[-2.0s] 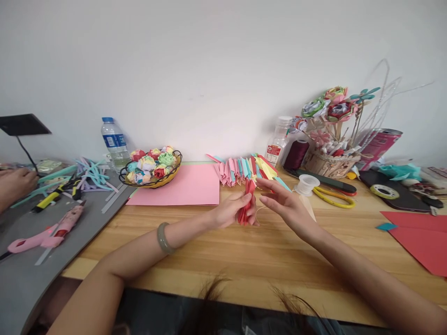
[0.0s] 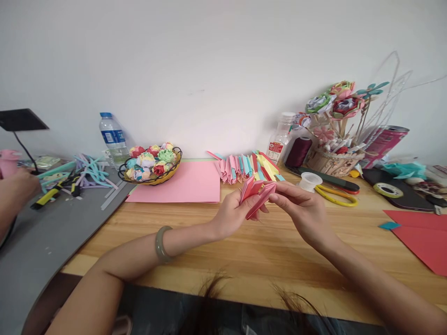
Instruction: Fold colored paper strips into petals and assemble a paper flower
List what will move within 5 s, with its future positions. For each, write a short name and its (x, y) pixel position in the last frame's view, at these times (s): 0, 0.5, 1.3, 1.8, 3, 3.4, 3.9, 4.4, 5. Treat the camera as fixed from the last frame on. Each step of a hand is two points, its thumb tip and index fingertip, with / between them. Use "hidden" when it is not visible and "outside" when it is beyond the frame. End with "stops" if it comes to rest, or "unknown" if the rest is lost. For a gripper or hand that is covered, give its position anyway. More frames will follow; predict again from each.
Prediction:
bundle of red and pink folded paper petals: (256, 196) (257, 196) (255, 195) (257, 197) (254, 205) (251, 204) (252, 205) stops
left hand: (262, 194)/(267, 185) (256, 197)/(260, 189) (257, 195)/(257, 188) (258, 196)/(258, 192) (268, 203)/(269, 204) (263, 202)/(264, 207) (264, 201)/(263, 209) (262, 201)/(262, 209) (265, 203)/(266, 214)
right hand: (269, 195)/(262, 187) (270, 190)/(263, 192) (271, 189)/(263, 187) (271, 192)/(264, 195) (266, 194)/(263, 203) (266, 196)/(262, 190) (271, 199)/(262, 197) (273, 190)/(271, 191) (268, 204)/(270, 209)

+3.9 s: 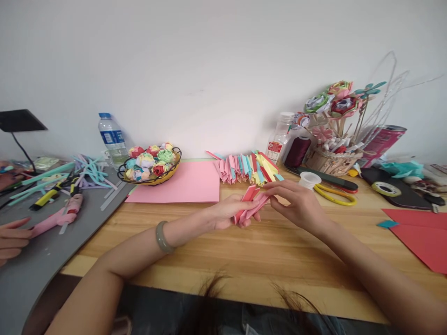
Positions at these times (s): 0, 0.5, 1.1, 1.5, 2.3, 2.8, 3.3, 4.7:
bundle of red and pink folded paper petals: (251, 205) (251, 204) (253, 208) (254, 209) (256, 197) (251, 197) (252, 198) (255, 196)
left hand: (263, 201)/(263, 208) (261, 200)/(262, 209) (264, 202)/(266, 213) (265, 207)/(264, 215) (265, 196)/(264, 198) (264, 195)/(265, 195) (264, 194)/(266, 194) (268, 199)/(262, 202)
right hand: (270, 198)/(262, 197) (272, 189)/(271, 190) (268, 204)/(269, 208) (275, 201)/(274, 208) (269, 196)/(271, 188) (253, 226)/(266, 167) (253, 229)/(264, 170) (266, 196)/(262, 174)

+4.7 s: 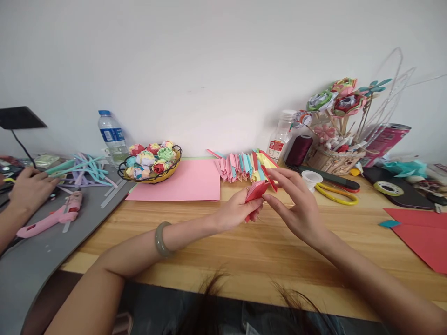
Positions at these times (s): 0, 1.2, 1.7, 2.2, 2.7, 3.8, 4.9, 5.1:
bundle of red and pink folded paper petals: (256, 195) (255, 199) (256, 203) (256, 207) (261, 203) (255, 207) stops
left hand: (270, 198)/(263, 201) (270, 206)/(271, 196) (270, 211)/(272, 200) (273, 225)/(270, 220) (276, 219)/(268, 188) (278, 217)/(271, 217) (278, 215)/(270, 217) (278, 214)/(270, 216)
right hand: (267, 195)/(264, 173) (263, 197)/(255, 191) (264, 198)/(256, 196) (257, 210)/(248, 197) (260, 204)/(254, 203) (282, 197)/(264, 185) (274, 186)/(259, 173) (271, 189)/(256, 178)

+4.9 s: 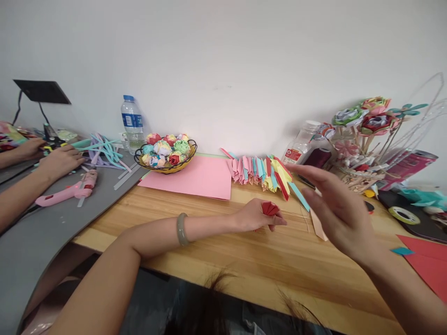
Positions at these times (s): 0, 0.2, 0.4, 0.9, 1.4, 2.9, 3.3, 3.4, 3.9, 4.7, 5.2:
bundle of red and pink folded paper petals: (270, 211) (271, 212) (271, 213) (273, 220) (269, 215) (265, 200) (265, 204) (265, 204) (267, 202) (272, 203) (278, 194)
left hand: (291, 224)/(282, 225) (292, 223)/(282, 225) (291, 224)/(284, 227) (296, 250)/(284, 242) (284, 196)/(290, 230) (273, 185)/(273, 201) (275, 186)/(275, 202) (275, 186)/(276, 202) (278, 187)/(274, 205) (283, 192)/(284, 210) (279, 205)/(275, 209)
right hand: (298, 196)/(281, 180) (292, 198)/(276, 185) (292, 203)/(273, 192) (275, 222)/(268, 215) (279, 209)/(279, 210) (257, 225)/(270, 173) (256, 226)/(272, 170) (256, 225)/(272, 170) (280, 212)/(278, 168) (285, 192)/(281, 188) (287, 189)/(286, 182)

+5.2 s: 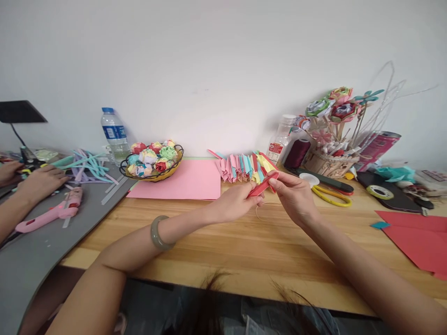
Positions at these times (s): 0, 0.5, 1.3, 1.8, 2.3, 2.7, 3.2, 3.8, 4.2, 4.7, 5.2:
bundle of red and pink folded paper petals: (261, 187) (262, 186) (250, 182) (253, 189) (252, 188) (252, 185) (270, 219) (252, 197) stops
thin beige string: (258, 208) (258, 208) (257, 206) (249, 186) (248, 189) (251, 193) (263, 203) (251, 194) stops
white plastic spool: (309, 181) (309, 181) (309, 181) (309, 181) (309, 181) (309, 181) (309, 181) (295, 191) stops
left hand: (263, 197)/(261, 201) (268, 190)/(268, 198) (252, 184)/(253, 193) (254, 191)/(254, 199) (250, 184)/(248, 199) (249, 183)/(247, 190) (265, 212)/(255, 217) (253, 188)/(252, 199) (253, 189)/(253, 197) (249, 185)/(251, 194) (249, 181)/(250, 192)
right hand: (269, 180)/(267, 174) (269, 180)/(266, 176) (259, 205)/(259, 207) (253, 186)/(256, 191) (253, 196)/(251, 191) (256, 198)/(253, 201) (263, 197)/(266, 203) (257, 200)/(254, 205) (258, 200)/(257, 208) (259, 200)/(252, 203) (260, 200)/(250, 201)

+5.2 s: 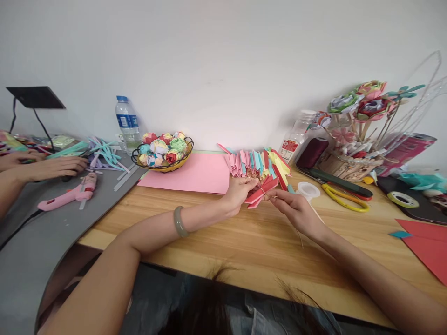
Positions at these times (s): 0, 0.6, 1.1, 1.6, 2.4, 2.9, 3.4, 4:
bundle of red and pink folded paper petals: (261, 193) (270, 208) (261, 225) (264, 225) (264, 223) (260, 228) (258, 224) (257, 222)
thin beige string: (263, 191) (263, 193) (258, 203) (260, 207) (263, 213) (263, 210) (260, 209) (261, 205)
white plastic spool: (308, 192) (308, 192) (308, 192) (308, 192) (305, 195) (298, 194) stops
left hand: (261, 178)/(261, 189) (267, 197)/(270, 201) (265, 215)/(265, 207) (267, 219)/(265, 214) (264, 216)/(260, 209) (261, 219)/(260, 215) (261, 215)/(262, 218) (262, 213)/(263, 211)
right hand: (271, 198)/(260, 199) (274, 202)/(270, 209) (273, 208)/(270, 213) (266, 206)/(265, 209) (270, 221)/(271, 228) (264, 208)/(259, 210) (262, 213)/(262, 217) (263, 214)/(264, 217)

